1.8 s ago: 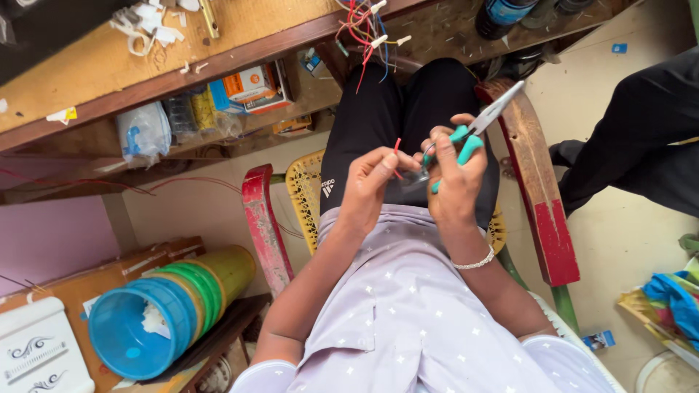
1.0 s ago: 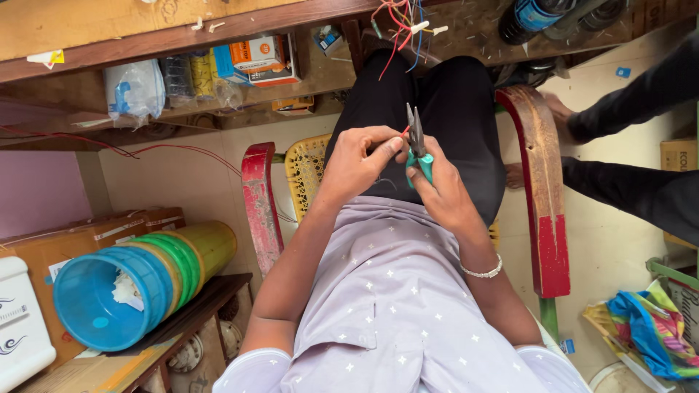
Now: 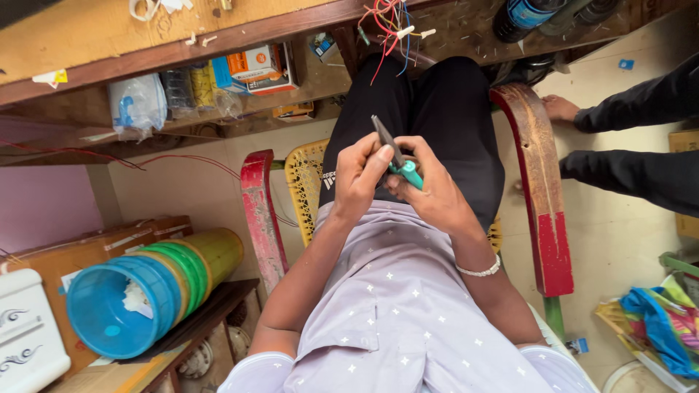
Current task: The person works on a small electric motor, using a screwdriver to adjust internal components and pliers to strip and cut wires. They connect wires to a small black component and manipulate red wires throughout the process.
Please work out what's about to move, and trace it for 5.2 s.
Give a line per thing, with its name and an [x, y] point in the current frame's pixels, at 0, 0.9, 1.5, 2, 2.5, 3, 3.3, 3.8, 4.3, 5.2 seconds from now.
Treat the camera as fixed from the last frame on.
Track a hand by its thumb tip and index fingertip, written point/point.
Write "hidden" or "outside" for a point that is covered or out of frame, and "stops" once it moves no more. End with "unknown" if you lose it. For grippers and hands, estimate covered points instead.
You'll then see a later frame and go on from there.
teal-handled needle-nose pliers: [399, 160] [436, 167] [497, 143] [455, 133] [473, 135] [485, 130] [457, 145] [459, 138] [461, 141] [444, 141]
small black capacitor with two leads: hidden [415, 178] [408, 159] [396, 145] [415, 139] [310, 108] [346, 93] [386, 136] [411, 143] [416, 149]
left hand: [387, 149]/[386, 163] [415, 155]/[408, 171] [363, 97]/[376, 132] [363, 104]/[376, 129] [414, 141]/[416, 126] [289, 99]/[297, 93] [319, 105]/[331, 97] [359, 111]/[372, 109] [389, 115]/[401, 116] [397, 118]/[412, 115]
right hand: [393, 180]/[393, 153] [424, 178]/[468, 133] [451, 166]/[460, 132] [421, 142]/[417, 136] [437, 138]/[436, 136] [483, 127]/[462, 130] [447, 138]/[442, 139] [444, 144]/[434, 145] [427, 149]/[427, 144] [439, 150]/[427, 151]

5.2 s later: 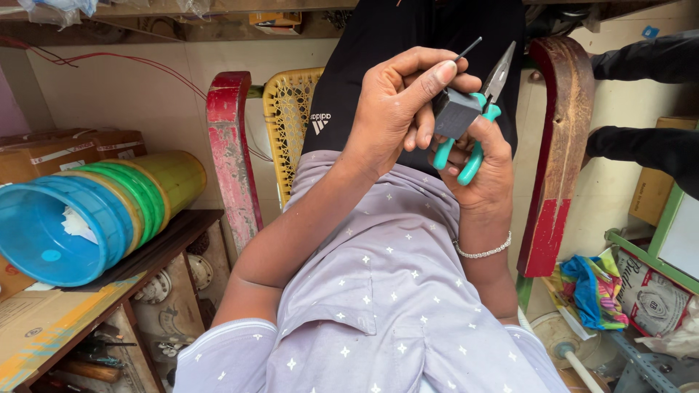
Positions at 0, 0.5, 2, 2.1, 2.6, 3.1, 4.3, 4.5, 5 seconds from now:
teal-handled needle-nose pliers: [484, 106] [485, 104] [459, 109] [458, 108] [455, 110] [455, 110] [457, 108] [439, 115] [452, 112]
small black capacitor with two leads: [457, 114] [455, 112] [435, 109] [435, 109] [432, 108] [432, 109] [434, 106] [440, 109] [434, 106]
left hand: [444, 65]/[462, 64] [443, 64]/[459, 67] [426, 56]/[441, 67] [424, 55]/[440, 67] [422, 55]/[439, 68] [422, 55]/[440, 68] [425, 56]/[443, 67] [436, 63]/[451, 72] [423, 57]/[441, 66]
right hand: [475, 116]/[459, 114] [476, 114]/[453, 118] [455, 111]/[434, 117] [454, 110]/[432, 116] [450, 110]/[430, 115] [449, 110]/[432, 116] [448, 106]/[429, 115] [446, 102]/[421, 122] [447, 102]/[421, 118]

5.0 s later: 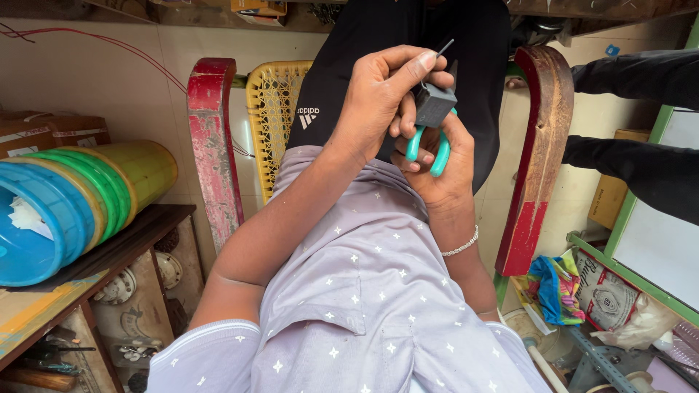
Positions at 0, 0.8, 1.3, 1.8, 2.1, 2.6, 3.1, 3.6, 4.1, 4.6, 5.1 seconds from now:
teal-handled needle-nose pliers: [449, 114] [447, 112] [440, 109] [435, 109] [414, 118] [388, 126] [370, 145] [410, 149] outside outside outside
small black capacitor with two leads: [434, 106] [429, 104] [397, 90] [391, 68] [381, 74] [344, 82] [335, 87] [324, 93] [345, 103] [359, 67] outside
left hand: [426, 56]/[442, 66] [421, 52]/[436, 63] [428, 80]/[433, 80] [428, 94]/[417, 93] [407, 122]/[389, 104] [381, 125]/[360, 107] [354, 149]/[347, 124] [344, 103]/[311, 100] [335, 127]/[332, 87] [331, 59]/outside outside
right hand: [443, 104]/[417, 117] [440, 106]/[415, 115] [413, 121]/[413, 97] [414, 127]/[411, 110] [397, 133]/[394, 121] [383, 158]/[378, 105] [375, 185]/[356, 118] [395, 177]/[397, 124] outside outside [439, 85]/[428, 79]

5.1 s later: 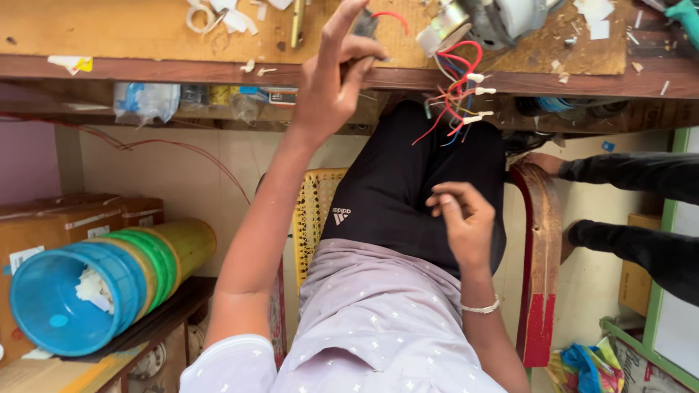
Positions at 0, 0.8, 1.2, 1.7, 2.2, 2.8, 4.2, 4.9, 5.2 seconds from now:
long red twin wire: [186, 146] [186, 146] [186, 146] [186, 146] [169, 155] outside [161, 252] [191, 205] [224, 241]
left hand: [369, 53]/outside [169, 112]/[128, 94] [107, 180]/[109, 175] [112, 151]/[106, 145] [83, 130]/[75, 122] outside [71, 207]/[127, 189] [234, 262]/[234, 232] [114, 214]/[133, 176]
right hand: [444, 194]/[436, 189] [407, 197]/[401, 194] [406, 189]/[399, 186] [415, 175]/[409, 176] [411, 179]/[404, 175] [322, 184]/[317, 183] [193, 301]/[180, 308] [161, 201]/[149, 208] [250, 263]/[250, 280]

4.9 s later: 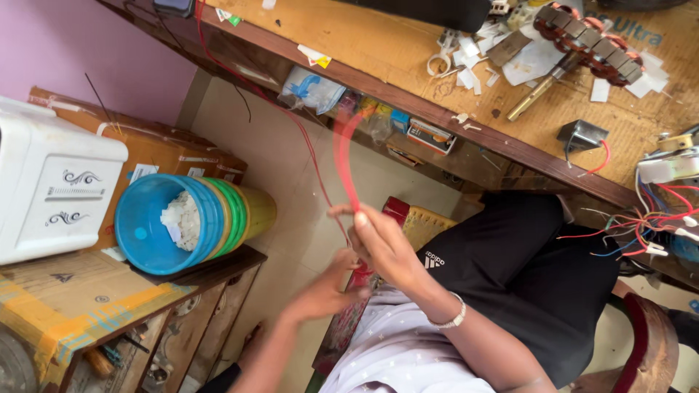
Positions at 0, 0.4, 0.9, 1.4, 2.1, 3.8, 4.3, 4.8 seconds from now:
long red twin wire: [352, 213] [356, 251] [363, 271] [350, 284] [354, 270] [417, 217] [420, 231] [419, 252]
left hand: [367, 280]/[369, 249] [318, 205]/[334, 175] [449, 240]/[459, 232] [458, 226]/[456, 216] [457, 236]/[465, 232] unknown
right hand: [361, 212]/[336, 208] [392, 292]/[376, 303] [451, 256]/[445, 244] [468, 241]/[449, 243] [468, 242]/[456, 241] [516, 268]/[509, 268] [509, 283]/[501, 282] [551, 314]/[543, 310]

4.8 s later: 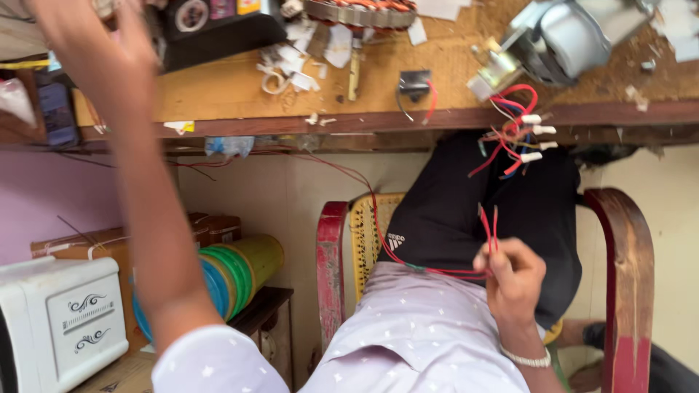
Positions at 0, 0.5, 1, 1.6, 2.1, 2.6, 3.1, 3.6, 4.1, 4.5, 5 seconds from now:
long red twin wire: [380, 240] [374, 211] [412, 220] [410, 221] [409, 219] [404, 225] [400, 229] [414, 223] [411, 222] [407, 225] [404, 225]
right hand: [489, 252]/[482, 250] [447, 199]/[446, 196] [472, 197]/[467, 192] [457, 194]/[458, 191] [451, 192]/[452, 188] [458, 186]/[459, 186] [458, 184]/[458, 188] [461, 191]/[460, 190] [460, 184]/[460, 183] stops

